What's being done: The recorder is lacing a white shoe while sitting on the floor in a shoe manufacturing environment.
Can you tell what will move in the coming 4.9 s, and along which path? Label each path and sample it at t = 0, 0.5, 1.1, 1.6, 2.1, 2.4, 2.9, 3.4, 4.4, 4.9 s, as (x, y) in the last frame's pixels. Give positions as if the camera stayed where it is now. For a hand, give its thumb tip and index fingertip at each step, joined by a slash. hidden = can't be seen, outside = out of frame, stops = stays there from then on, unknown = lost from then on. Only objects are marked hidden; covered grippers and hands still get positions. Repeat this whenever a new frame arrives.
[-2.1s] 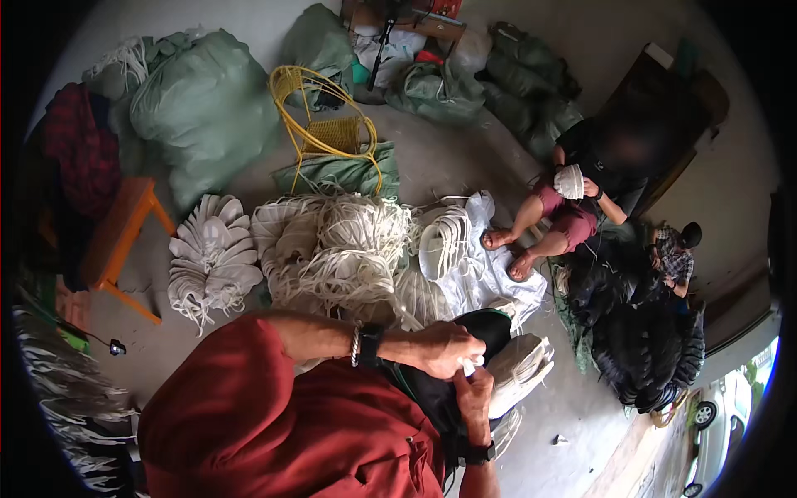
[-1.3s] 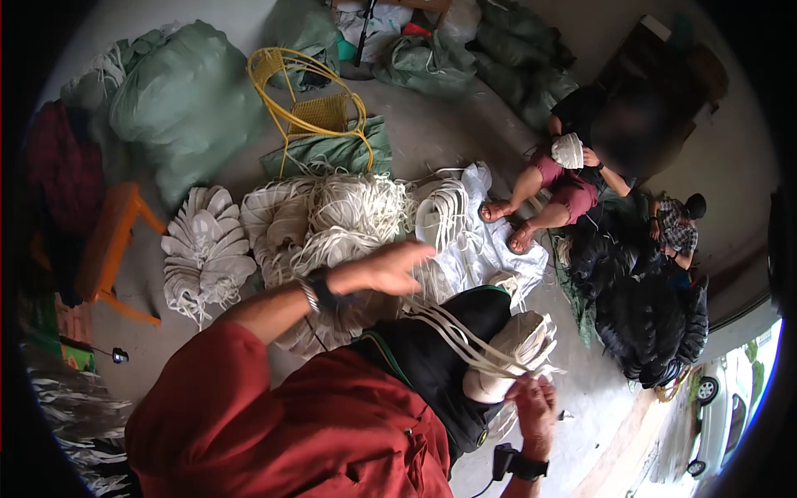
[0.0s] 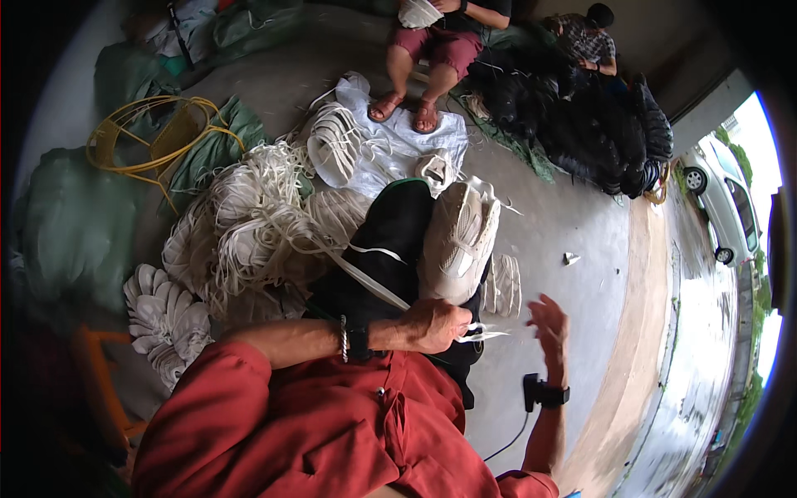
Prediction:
bunch of white shoelaces: (396, 300) (422, 310) (412, 315) stops
single white shoelace: hidden hidden hidden hidden hidden hidden hidden hidden (421, 315) (489, 278)
left hand: (463, 329)/(454, 331) (349, 298)/(346, 297) (427, 247)/(418, 258) (426, 267)/(437, 261) (422, 271)/(431, 256) (455, 275)/(445, 230) (461, 276)/(441, 224) (392, 256)/(400, 235) (416, 311)/(415, 310) (402, 275)/(393, 282)
right hand: (536, 308)/(540, 293) (495, 329)/(490, 335) (498, 194)/(497, 194) (508, 210)/(502, 204) (496, 198)/(496, 185) (474, 193)/(479, 179) (481, 214)/(490, 192) (462, 211)/(481, 187) (432, 320)/(433, 316) (572, 290)/(569, 285)

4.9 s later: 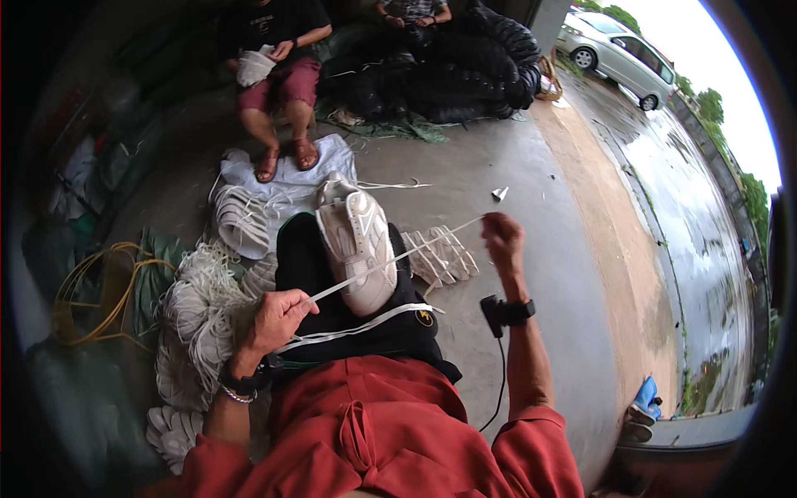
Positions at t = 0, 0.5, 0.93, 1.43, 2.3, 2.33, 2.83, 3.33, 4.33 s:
single white shoelace: (392, 260) (361, 280) (361, 281) (360, 276) (336, 222) (334, 222) (332, 240) (344, 245) (365, 233)
left hand: (311, 301)/(311, 311) (320, 303)/(320, 315) (354, 284)/(356, 298) (357, 282)/(357, 298) (270, 371)/(270, 360) (268, 377)/(267, 365) (251, 399)/(248, 393) (260, 415)/(258, 409) (260, 389)/(261, 384)
right hand: (487, 223)/(482, 220) (412, 268)/(404, 267) (389, 287)/(379, 281) (378, 287)/(367, 269) (347, 232)/(347, 232) (345, 233)/(345, 233) (341, 248)/(341, 241) (358, 253)/(353, 242) (371, 235)/(369, 236)

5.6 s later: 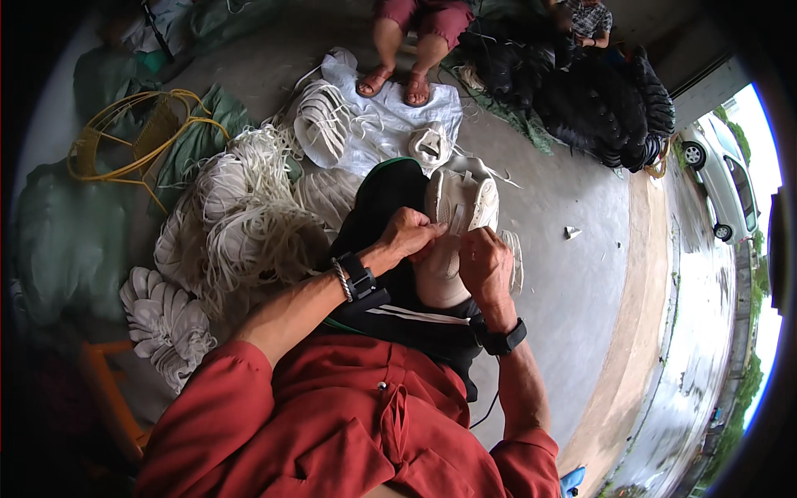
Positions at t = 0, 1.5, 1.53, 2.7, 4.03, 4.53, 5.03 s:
left hand: (446, 224)/(432, 243) (446, 232)/(441, 225) (447, 232)/(443, 225) (343, 190)/(351, 195) (132, 280)/(128, 279) (420, 217)/(418, 226) (431, 234)/(423, 248)
right hand: (468, 241)/(469, 244) (459, 238)/(462, 230) (462, 238)/(465, 230) (563, 264)/(558, 257) (618, 418)/(616, 416) (590, 444)/(591, 432) (556, 449)/(554, 446)

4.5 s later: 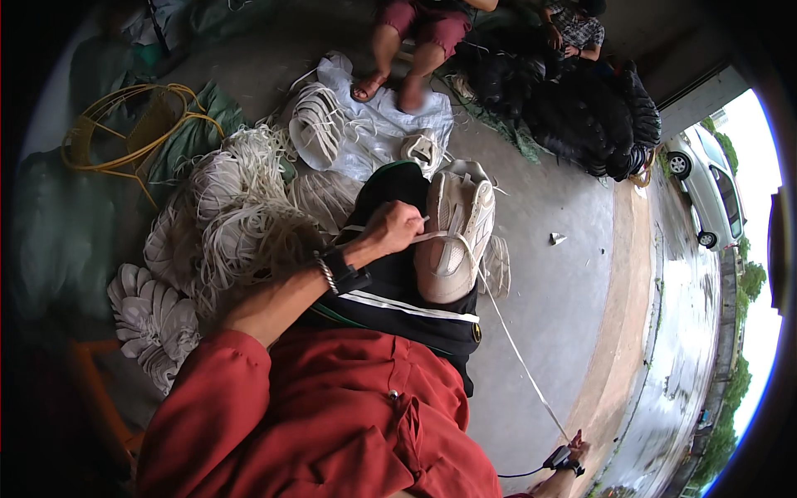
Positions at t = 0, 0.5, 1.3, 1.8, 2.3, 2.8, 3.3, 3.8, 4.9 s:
single white shoelace: (448, 234) (449, 234) (456, 238) (461, 241) (455, 236) (450, 235) (452, 237) (402, 237) (408, 220)
left hand: (419, 217)/(417, 226) (428, 234)/(420, 247) (444, 232)/(436, 229) (463, 261)/(461, 267) (431, 226)/(428, 222) (426, 235)/(421, 237) (429, 238)/(423, 239) (414, 233)/(420, 230) (417, 236)/(418, 225)
right hand: (580, 441)/(580, 430) (546, 448)/(544, 445) (481, 270)/(474, 270) (460, 292)/(452, 292) (476, 251)/(472, 251) (472, 245)/(476, 251) (475, 229)/(476, 224) (416, 245)/(420, 221) (413, 231)/(414, 202)

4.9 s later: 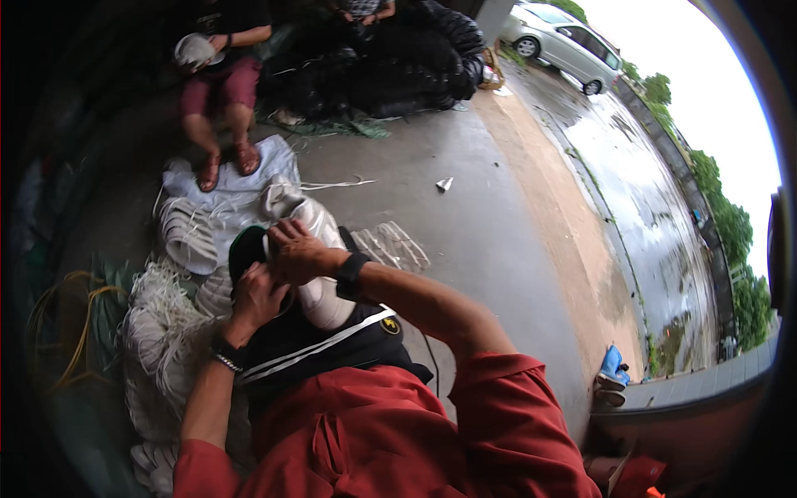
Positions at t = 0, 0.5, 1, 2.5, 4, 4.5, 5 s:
white sneaker: (318, 261) (312, 268) (317, 264) (316, 267) (305, 273) stops
single white shoelace: (271, 276) (315, 263) (302, 275) (324, 272) (286, 276) (279, 253) (311, 263)
left hand: (286, 284)/(282, 275) (300, 258)/(299, 258) (404, 353)/(397, 358) (326, 257)/(323, 267) (255, 243)/(264, 251) (257, 231)/(293, 226) (314, 280)/(315, 275)
right hand: (288, 280)/(275, 255) (300, 233)/(299, 229) (319, 248)/(315, 242) (333, 258)/(330, 252) (284, 256)/(285, 263) (283, 255)/(280, 254) (292, 230)/(291, 233)

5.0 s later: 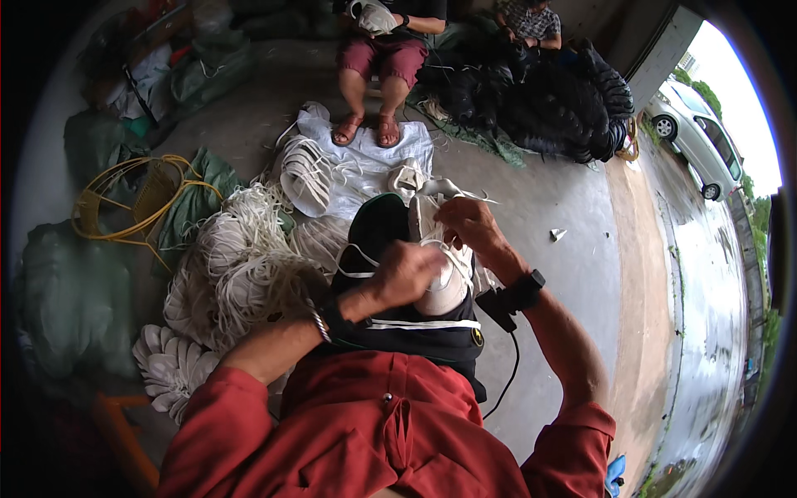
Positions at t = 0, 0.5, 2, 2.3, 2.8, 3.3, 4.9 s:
single white shoelace: (442, 249) (480, 231) (466, 182) (451, 173) (469, 189) (469, 189) (455, 184)
left hand: (439, 266)/(440, 262) (448, 308)/(449, 300) (452, 325)/(452, 315) (429, 257)/(425, 255) (455, 255)/(449, 248) (438, 253)/(438, 249) (411, 249)/(408, 248)
right hand: (439, 213)/(435, 215) (692, 107)/(655, 56) (560, 4)/(536, 25) (553, 52)/(530, 65) (547, 70)/(525, 82) (543, 84)/(523, 95) (533, 73)/(513, 90)

